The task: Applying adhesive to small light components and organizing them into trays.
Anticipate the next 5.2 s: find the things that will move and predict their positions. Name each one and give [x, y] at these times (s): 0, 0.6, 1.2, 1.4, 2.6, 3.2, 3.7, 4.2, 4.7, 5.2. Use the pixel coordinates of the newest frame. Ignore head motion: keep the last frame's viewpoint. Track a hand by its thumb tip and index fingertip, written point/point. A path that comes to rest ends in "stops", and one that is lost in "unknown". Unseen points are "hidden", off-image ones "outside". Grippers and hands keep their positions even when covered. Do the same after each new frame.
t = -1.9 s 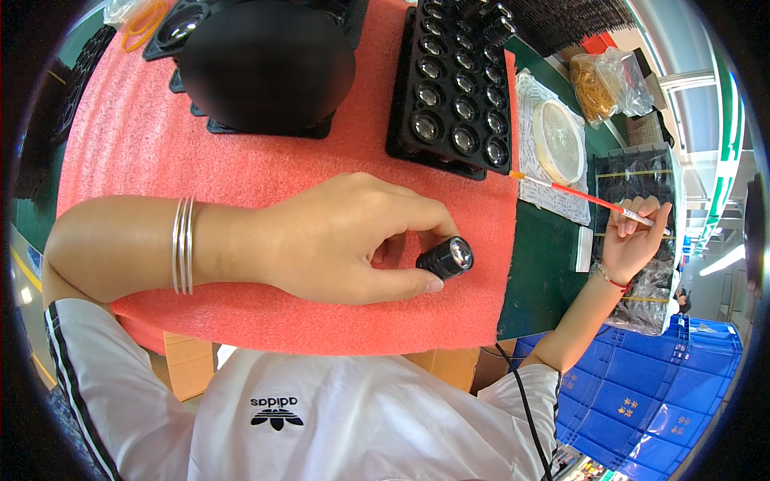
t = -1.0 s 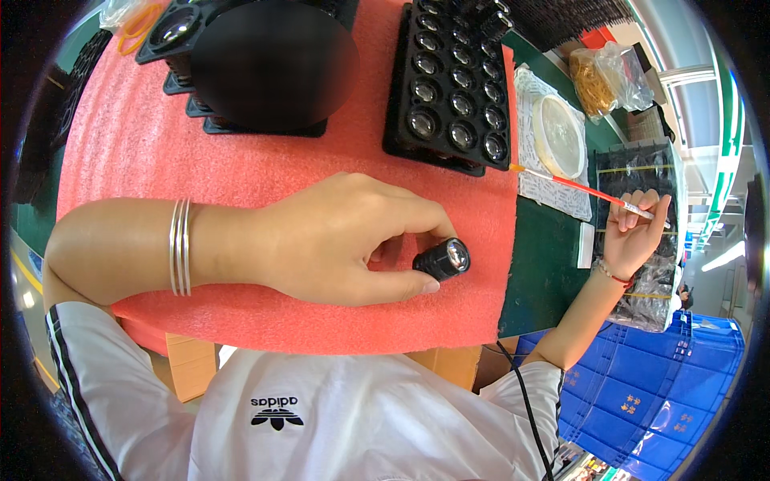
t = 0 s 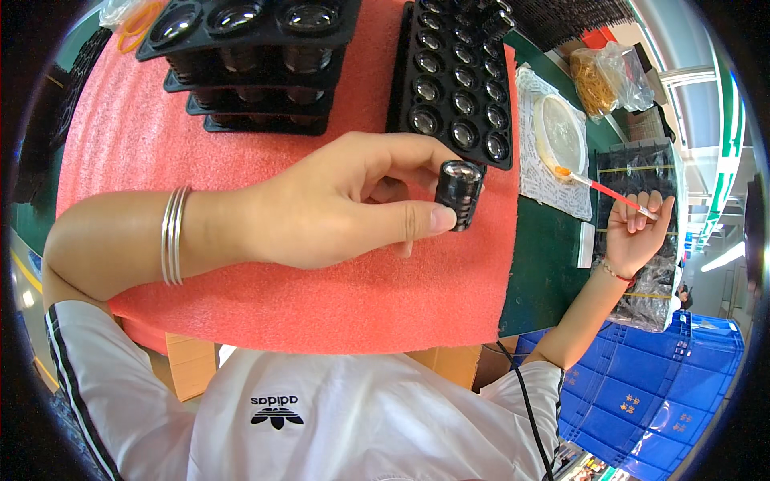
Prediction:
black cylindrical light component with lens: [458, 192] [457, 188] [457, 186] [455, 183] [451, 191] [448, 237] [446, 243] [452, 207] [452, 212] [452, 217]
red-handled paintbrush: [614, 194] [611, 195] [603, 181] [619, 181] [625, 184] [606, 187] [624, 185] [622, 183] stops
left hand: [448, 227]/[469, 192] [446, 221]/[467, 187] [446, 220]/[464, 187] [446, 214]/[462, 184] [443, 237]/[455, 189] [432, 277]/[443, 235] [429, 283]/[440, 242] [440, 250]/[458, 213] [439, 255]/[455, 214] [440, 260]/[451, 223]
right hand: [671, 199]/[654, 215] [672, 200]/[653, 215] [669, 200]/[647, 208] [674, 205]/[655, 213] [672, 203]/[657, 214] [674, 213]/[646, 213] [680, 218]/[657, 223] stops

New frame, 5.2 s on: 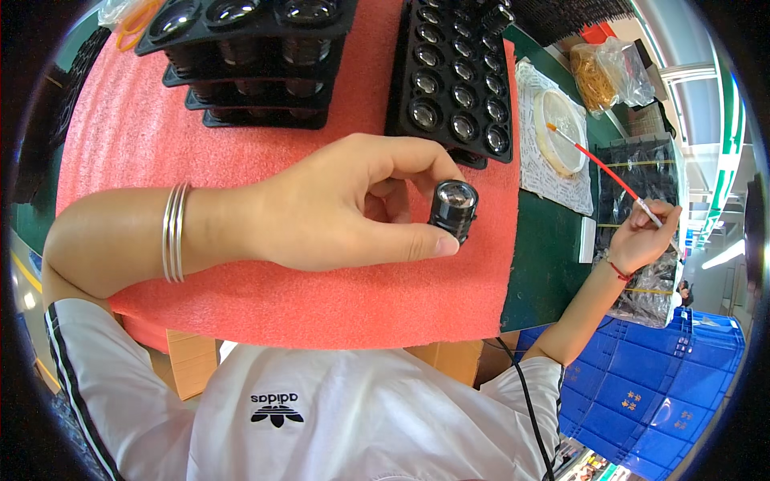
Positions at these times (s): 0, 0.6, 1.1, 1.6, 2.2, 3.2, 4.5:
black cylindrical light component with lens: [452, 209] [450, 230] [448, 237] [448, 238] [448, 237] [442, 254] [452, 214]
red-handled paintbrush: [618, 182] [613, 183] [614, 182] [612, 184] [613, 184] [605, 196] hidden
left hand: [441, 253]/[451, 215] [430, 270]/[444, 233] [430, 272]/[443, 238] [429, 273]/[442, 236] [427, 273]/[441, 236] [414, 285]/[433, 246] [438, 256]/[459, 219]
right hand: [679, 213]/[654, 211] [674, 198]/[654, 210] stops

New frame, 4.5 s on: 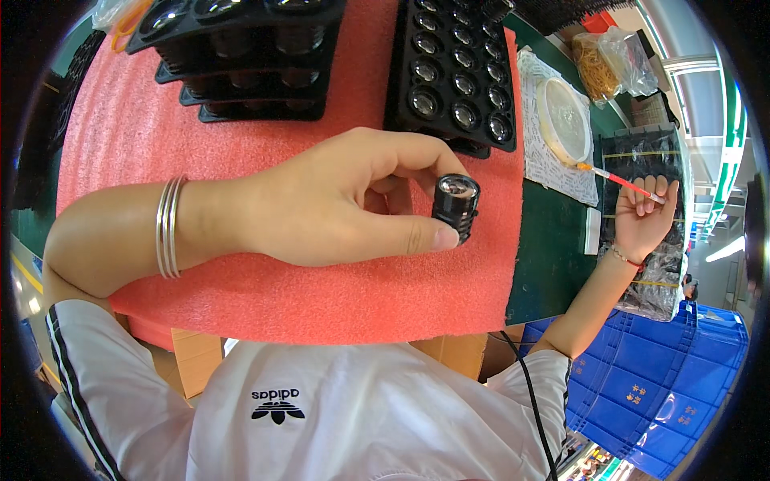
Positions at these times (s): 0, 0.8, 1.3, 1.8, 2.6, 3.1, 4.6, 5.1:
black cylindrical light component with lens: [455, 204] [456, 205] [453, 218] [451, 226] [451, 225] [452, 225] [456, 206] [456, 204]
left hand: [441, 248]/[462, 209] [440, 248]/[456, 212] [436, 260]/[449, 222] [429, 262]/[440, 224] [433, 263]/[444, 225] [432, 263]/[443, 225] [439, 249]/[464, 205] [443, 249]/[461, 205]

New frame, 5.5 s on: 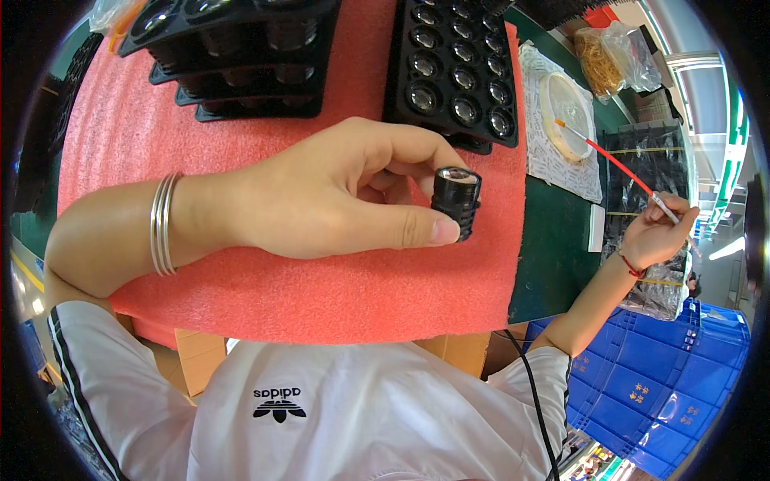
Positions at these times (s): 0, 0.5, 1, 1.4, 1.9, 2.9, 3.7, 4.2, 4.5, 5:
black cylindrical light component with lens: [455, 200] [455, 198] [455, 197] [455, 197] [456, 198] [451, 219] [453, 213] stops

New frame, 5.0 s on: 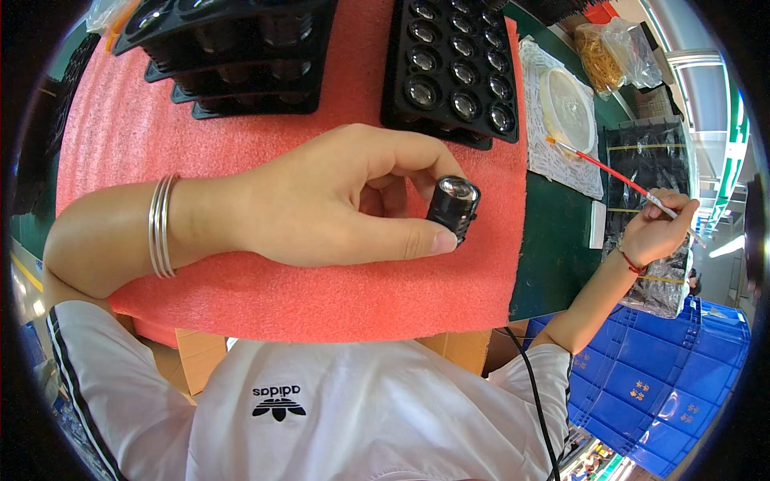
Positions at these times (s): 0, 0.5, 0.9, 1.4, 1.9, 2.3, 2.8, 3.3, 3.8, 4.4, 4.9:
black cylindrical light component with lens: [454, 207] [454, 206] [454, 204] [442, 207] [434, 210] [436, 209] [448, 197] [439, 201] [448, 198] [454, 193] [454, 193]
red-handled paintbrush: [628, 180] [629, 181] [630, 181] [630, 182] [632, 184] [630, 181] [632, 177] [645, 179] [645, 165] [631, 164] [630, 165]
left hand: [436, 251]/[454, 210] [435, 251]/[455, 210] [434, 251]/[457, 210] [419, 249]/[442, 208] [420, 251]/[435, 206] [418, 249]/[439, 208] [434, 235]/[453, 195] [425, 238]/[444, 198] [428, 236]/[455, 196] [440, 232]/[460, 194] unknown

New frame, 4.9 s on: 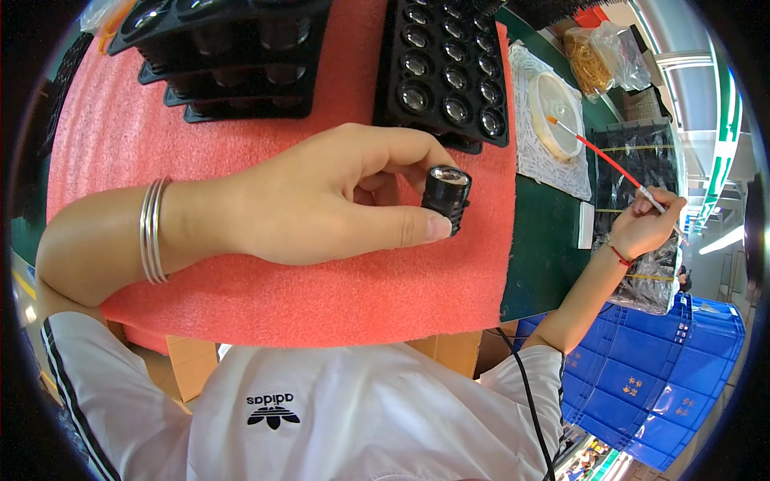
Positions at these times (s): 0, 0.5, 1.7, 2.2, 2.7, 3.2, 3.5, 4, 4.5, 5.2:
red-handled paintbrush: [618, 167] [619, 166] [629, 148] [615, 148] [614, 158] [613, 158] [628, 153] [623, 158] [626, 169] [619, 168]
right hand: [681, 203]/[658, 199] [680, 202]/[658, 198] [681, 196]/[660, 187] [670, 177]/[648, 171] [675, 191]/[653, 191] [675, 188]/[652, 188] [677, 194]/[656, 191] [675, 193]/[652, 189] [674, 194]/[645, 191] [676, 196]/[656, 201]

